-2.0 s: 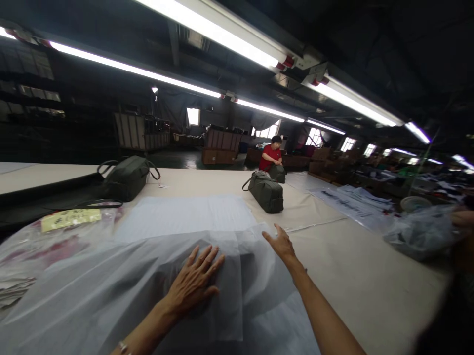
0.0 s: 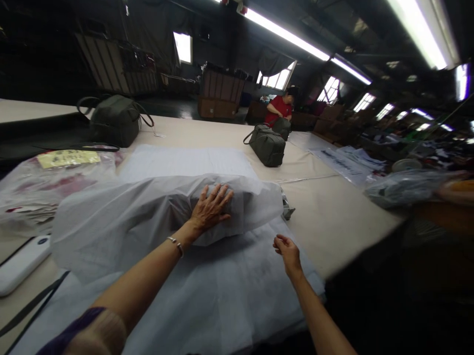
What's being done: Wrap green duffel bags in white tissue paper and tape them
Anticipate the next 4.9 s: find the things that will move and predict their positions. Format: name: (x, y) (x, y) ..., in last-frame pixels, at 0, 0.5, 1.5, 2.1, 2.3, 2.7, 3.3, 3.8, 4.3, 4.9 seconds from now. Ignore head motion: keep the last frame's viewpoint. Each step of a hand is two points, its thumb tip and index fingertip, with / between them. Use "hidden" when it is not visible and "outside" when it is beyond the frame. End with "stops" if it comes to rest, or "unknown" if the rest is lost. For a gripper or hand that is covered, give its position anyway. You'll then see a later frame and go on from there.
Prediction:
white tissue paper sheet: (178, 227) (173, 233) (175, 236) (173, 236) (172, 233) (171, 233) (175, 235) (182, 229) (165, 220) (169, 233)
left hand: (229, 216)/(233, 193) (229, 216)/(233, 193) (228, 217)/(232, 194) (228, 217)/(232, 195) (228, 217)/(233, 194) (227, 217)/(233, 194) (227, 220)/(232, 195) (224, 215)/(233, 200) (204, 213)/(214, 199) (122, 335)/(138, 289)
right hand: (274, 239)/(275, 238) (246, 349)/(236, 324) (250, 315)/(247, 314) (253, 299)/(251, 293) outside/(246, 314) (256, 321)/(242, 310) (247, 305)/(242, 304) (233, 212)/(233, 215) (226, 194)/(232, 198) (226, 193)/(234, 197)

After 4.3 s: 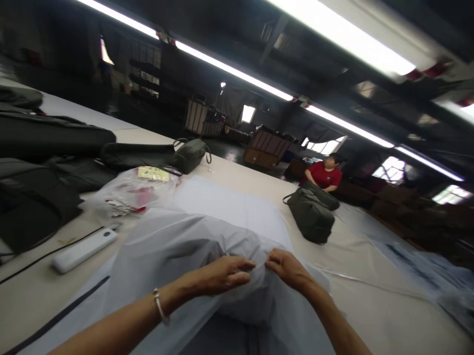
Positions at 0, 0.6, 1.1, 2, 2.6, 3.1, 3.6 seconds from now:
white tissue paper sheet: (204, 266) (198, 282) (201, 286) (207, 264) (216, 262) (225, 260) (228, 260)
left hand: (247, 283)/(258, 268) outside/(151, 343) (133, 273)/(137, 274) (164, 223)/(158, 224) (259, 282)/(272, 257) (267, 257)/(267, 246) (267, 256)/(265, 251)
right hand: (267, 264)/(273, 272) (268, 263)/(275, 271) (268, 264)/(275, 271) (276, 265)/(275, 273) (274, 263)/(275, 271) (335, 312)/(334, 289) unknown

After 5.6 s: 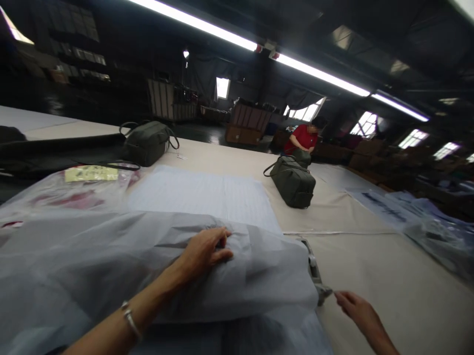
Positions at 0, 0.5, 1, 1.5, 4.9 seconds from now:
green duffel bag: (204, 276) (204, 276) (204, 276) (204, 276) (157, 299)
white tissue paper sheet: (178, 271) (168, 272) (169, 267) (165, 268) (102, 308)
piece of clear tape: (331, 293) (231, 251) (231, 241) (232, 252) hidden
right hand: (333, 289)/(337, 299) (234, 255)/(240, 255) (232, 255)/(234, 235) (239, 249)/(238, 211) (131, 284)/(144, 288)

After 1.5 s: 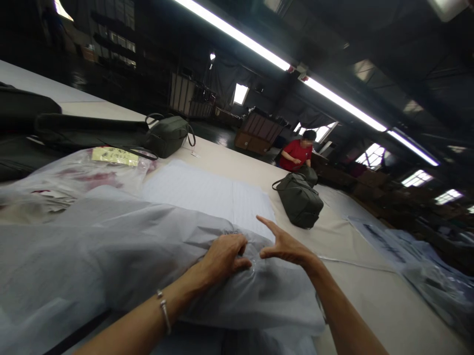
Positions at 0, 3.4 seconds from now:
green duffel bag: (215, 276) (168, 303)
white tissue paper sheet: (185, 264) (146, 292)
right hand: (257, 259)/(255, 221) (177, 275)/(184, 281)

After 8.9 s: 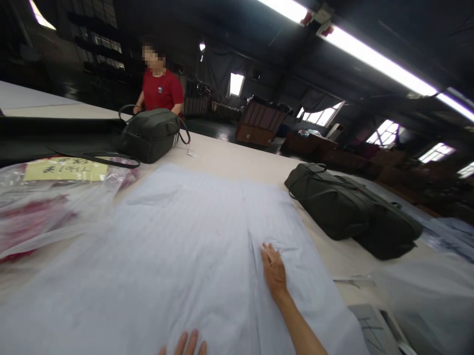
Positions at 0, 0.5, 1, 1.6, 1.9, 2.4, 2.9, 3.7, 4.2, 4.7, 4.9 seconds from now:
white tissue paper sheet: (293, 266) (294, 275) (281, 258) (278, 262) (275, 264) (272, 246) stops
piece of clear tape: hidden hidden hidden hidden hidden hidden hidden outside (368, 320) (321, 267) (243, 209)
right hand: (263, 252)/(260, 246) (273, 296)/(271, 283) (236, 279)/(235, 273) (234, 258)/(238, 256) (244, 255)/(246, 246) (235, 258)/(240, 243) (285, 295)/(280, 280) outside unknown

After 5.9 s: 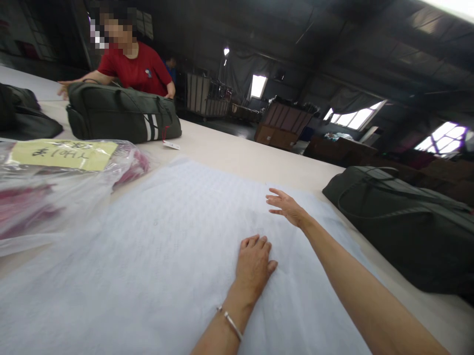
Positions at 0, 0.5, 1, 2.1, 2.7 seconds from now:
piece of clear tape: (268, 209) (266, 233) (262, 228) (262, 220) (264, 214)
left hand: (274, 261)/(272, 247) (274, 256)/(272, 247) (255, 225)/(258, 223) (257, 222)/(263, 216) (257, 218)/(261, 219)
right hand: (269, 199)/(269, 191) (269, 216)/(271, 207) (267, 216)/(273, 209) (266, 213)/(271, 207) (273, 222)/(264, 209)

